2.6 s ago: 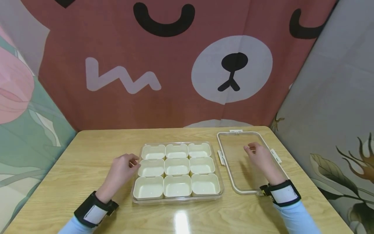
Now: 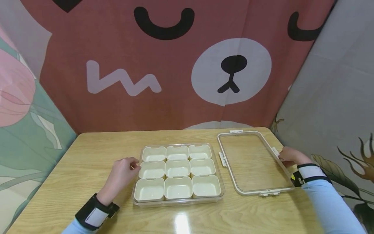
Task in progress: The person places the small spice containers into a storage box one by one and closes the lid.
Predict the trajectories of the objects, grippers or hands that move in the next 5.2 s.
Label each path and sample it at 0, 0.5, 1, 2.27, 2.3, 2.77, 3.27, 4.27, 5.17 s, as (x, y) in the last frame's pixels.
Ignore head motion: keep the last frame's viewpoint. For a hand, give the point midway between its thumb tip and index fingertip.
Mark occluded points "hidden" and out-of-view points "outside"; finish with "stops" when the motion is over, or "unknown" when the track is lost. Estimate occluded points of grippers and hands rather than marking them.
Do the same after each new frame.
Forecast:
clear box lid with white rim and latches: (252, 161) (252, 161) (252, 161) (253, 160) (253, 160) (253, 159) (253, 158) (253, 157) (249, 151)

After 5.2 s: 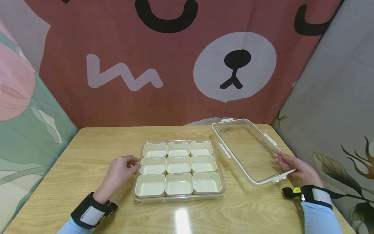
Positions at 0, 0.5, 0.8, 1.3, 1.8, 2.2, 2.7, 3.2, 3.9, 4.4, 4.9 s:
clear box lid with white rim and latches: (251, 149) (243, 149) (236, 149) (225, 152) (218, 153) (212, 155) (205, 157) (197, 159) (186, 163) (181, 164) (180, 164)
left hand: (140, 163) (140, 163) (140, 163) (139, 164) (131, 162) (127, 160) (122, 159) (117, 159) (111, 159) (110, 159) unknown
right hand: (281, 154) (272, 149) (265, 146) (253, 144) (246, 141) (238, 139) (230, 137) (221, 137) (207, 137) (199, 138) (197, 138)

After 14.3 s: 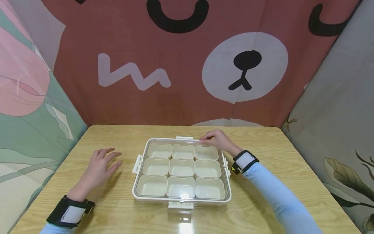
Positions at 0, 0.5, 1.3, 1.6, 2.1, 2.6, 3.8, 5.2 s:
left hand: (121, 159) (121, 159) (131, 155) (137, 150) (145, 151) (145, 158) (145, 159) (182, 188)
right hand: (202, 142) (201, 142) (215, 147) (215, 148) (215, 145) (223, 153) (224, 160) (195, 142)

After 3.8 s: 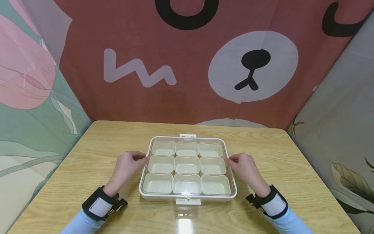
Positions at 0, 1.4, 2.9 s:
left hand: (149, 157) (186, 188) (197, 197)
right hand: (229, 161) (200, 141) (189, 141)

